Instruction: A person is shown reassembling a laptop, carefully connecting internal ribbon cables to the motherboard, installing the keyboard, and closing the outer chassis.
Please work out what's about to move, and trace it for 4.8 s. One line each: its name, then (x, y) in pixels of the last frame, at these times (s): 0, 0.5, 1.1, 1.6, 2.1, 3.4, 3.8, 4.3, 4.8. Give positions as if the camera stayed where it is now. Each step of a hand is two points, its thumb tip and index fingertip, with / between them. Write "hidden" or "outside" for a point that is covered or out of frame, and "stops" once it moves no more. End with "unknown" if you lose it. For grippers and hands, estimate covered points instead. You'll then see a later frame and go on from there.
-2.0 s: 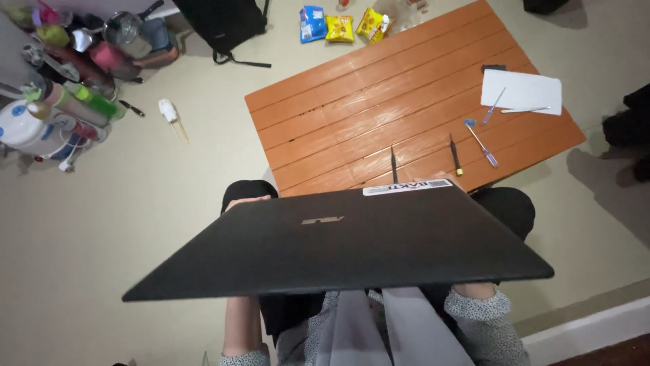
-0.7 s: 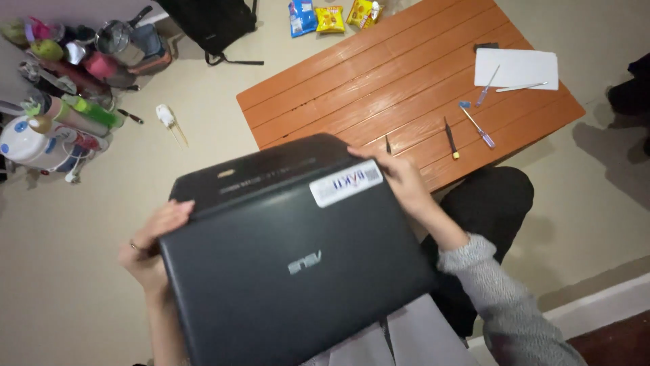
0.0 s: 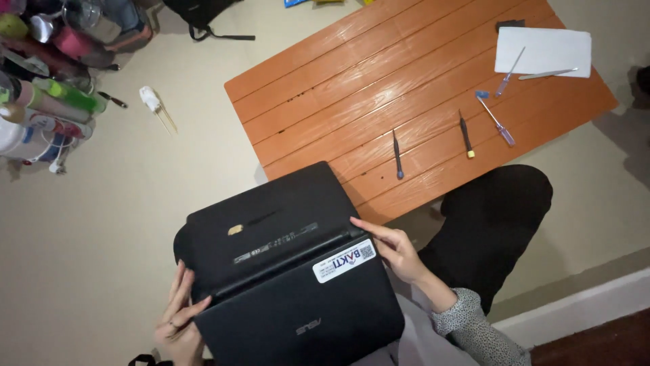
black ASUS laptop: (289, 266) (320, 245) (345, 206) (365, 202) (406, 177) (415, 225) (404, 225) (428, 247) (390, 230)
left hand: (217, 308)/(211, 302) (253, 283)/(243, 265) (277, 236)/(271, 223) (295, 244)/(289, 231) (339, 256)/(352, 251) (340, 254)/(351, 244) (339, 255)/(349, 249) (348, 262)/(335, 235) (307, 256)/(301, 236)
right hand: (372, 245)/(354, 220) (391, 223)/(392, 182) (412, 193)/(414, 178) (438, 175)/(436, 161) (453, 91)/(460, 90) outside outside/(620, 266) outside (475, 210)/(466, 181)

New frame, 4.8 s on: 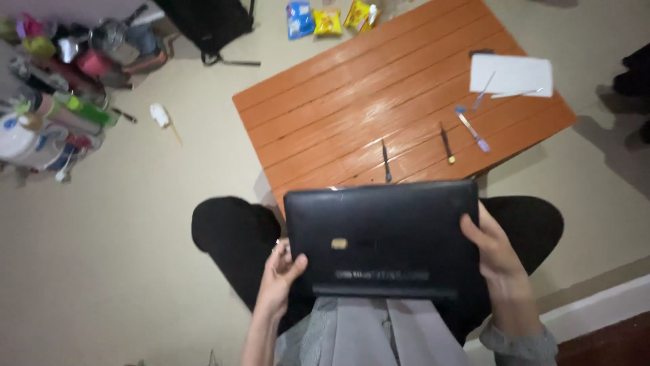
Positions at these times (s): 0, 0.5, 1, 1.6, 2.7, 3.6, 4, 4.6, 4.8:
black ASUS laptop: (383, 241) (332, 235) (333, 214) (342, 205) (356, 196) stops
black screwdriver with blue cap: (386, 161) (386, 161) (394, 168) (432, 157) (430, 147) (431, 147) (433, 150) stops
left hand: (305, 263)/(300, 244) (269, 263)/(262, 255) (272, 239)/(262, 240) (284, 229)/(277, 230) (281, 147)/(278, 148) (350, 177)/(351, 179) (353, 175)/(352, 177) (349, 183)/(348, 177) (350, 182)/(346, 177)
right hand: (460, 223)/(452, 197) (379, 199)/(384, 184) (377, 177)/(390, 169) (426, 166)/(428, 159) (430, 155)/(429, 147) stops

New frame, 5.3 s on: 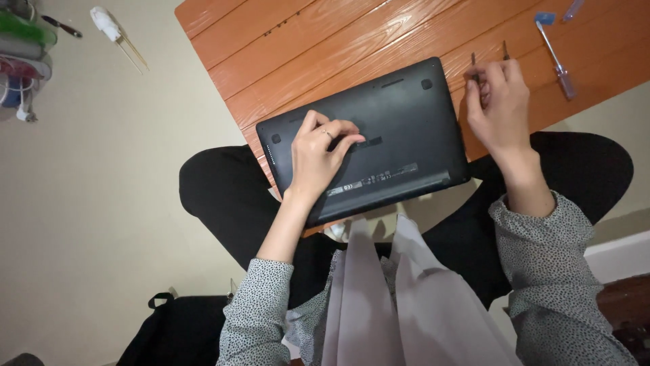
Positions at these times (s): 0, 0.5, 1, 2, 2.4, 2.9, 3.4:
black screwdriver with blue cap: (478, 81) (476, 82) (465, 88) (396, 143) (382, 143) (365, 143) (367, 142)
left hand: (360, 138)/(353, 132) (351, 139)/(358, 130) (351, 144)/(359, 135) (339, 138)/(348, 116) (333, 135)/(340, 116) (333, 135)/(345, 126) (333, 133)/(346, 125)
right hand: (473, 84)/(470, 75) (474, 82)/(475, 69) (465, 91)/(471, 78) (403, 145)/(401, 138) (390, 144)/(383, 138) (371, 141)/(382, 140) (376, 138)/(374, 133)

